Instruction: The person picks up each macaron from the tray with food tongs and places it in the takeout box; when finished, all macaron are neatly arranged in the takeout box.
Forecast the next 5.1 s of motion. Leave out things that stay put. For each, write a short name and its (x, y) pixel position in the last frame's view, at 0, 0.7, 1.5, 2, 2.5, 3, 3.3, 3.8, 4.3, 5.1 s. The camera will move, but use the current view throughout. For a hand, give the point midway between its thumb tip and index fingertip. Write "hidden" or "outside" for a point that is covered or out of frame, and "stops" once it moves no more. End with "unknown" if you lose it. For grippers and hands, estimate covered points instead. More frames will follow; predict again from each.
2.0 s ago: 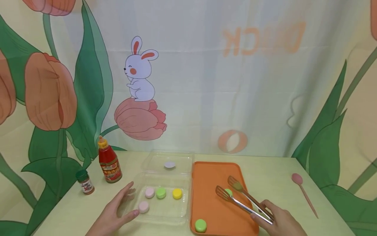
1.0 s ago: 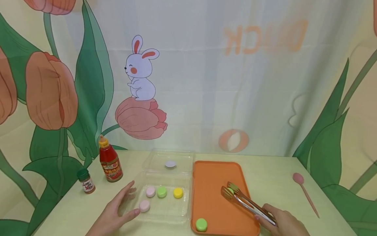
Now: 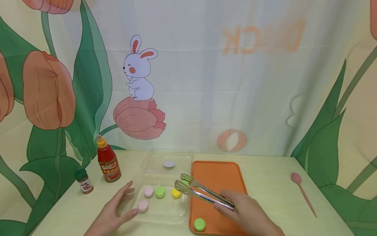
metal food tongs: (206, 194) (180, 204) (178, 207) (182, 201) (206, 181) (228, 191) (235, 206) (231, 221) (231, 222) (232, 216)
green macaron: (184, 184) (159, 201) (158, 207) stops
green macaron: (200, 224) (200, 224) (200, 224) (200, 224) (200, 224) (200, 224) (200, 224) (200, 224) (201, 220) (207, 210)
right hand: (215, 199) (190, 205) (187, 206) (190, 202) (209, 188) (234, 199) (241, 211) (238, 222) (236, 222) (237, 217)

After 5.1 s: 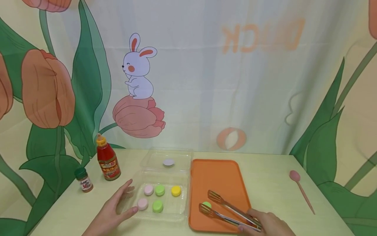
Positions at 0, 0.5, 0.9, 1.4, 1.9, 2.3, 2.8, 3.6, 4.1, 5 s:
metal food tongs: (232, 214) (233, 213) (234, 206) (222, 199) (199, 202) (194, 201) (193, 201) (195, 190) (238, 157) (274, 182)
green macaron: (206, 207) (209, 201) (209, 194) (196, 188) (176, 198) (173, 202) (173, 203) stops
right hand: (236, 214) (238, 216) (240, 213) (229, 205) (211, 203) (202, 201) (200, 201) (203, 194) (238, 168) (270, 182)

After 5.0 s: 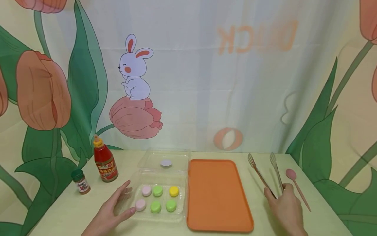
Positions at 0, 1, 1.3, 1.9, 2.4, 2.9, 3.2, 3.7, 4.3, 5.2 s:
metal food tongs: (270, 181) (266, 189) stops
left hand: (139, 186) (139, 186) (139, 187) (133, 179) (132, 170) (139, 165) (141, 165) (141, 165) (140, 165) (136, 166)
right hand: (267, 181) (264, 191) (264, 193) (242, 166) (213, 161) (197, 160) (193, 163) (188, 169) stops

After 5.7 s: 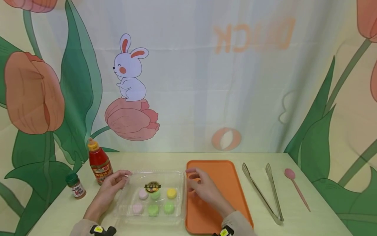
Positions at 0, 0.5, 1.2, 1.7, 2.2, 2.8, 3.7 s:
left hand: (134, 171) (134, 171) (127, 181) (125, 191) (126, 193) stops
right hand: (187, 171) (184, 190) (183, 194) stops

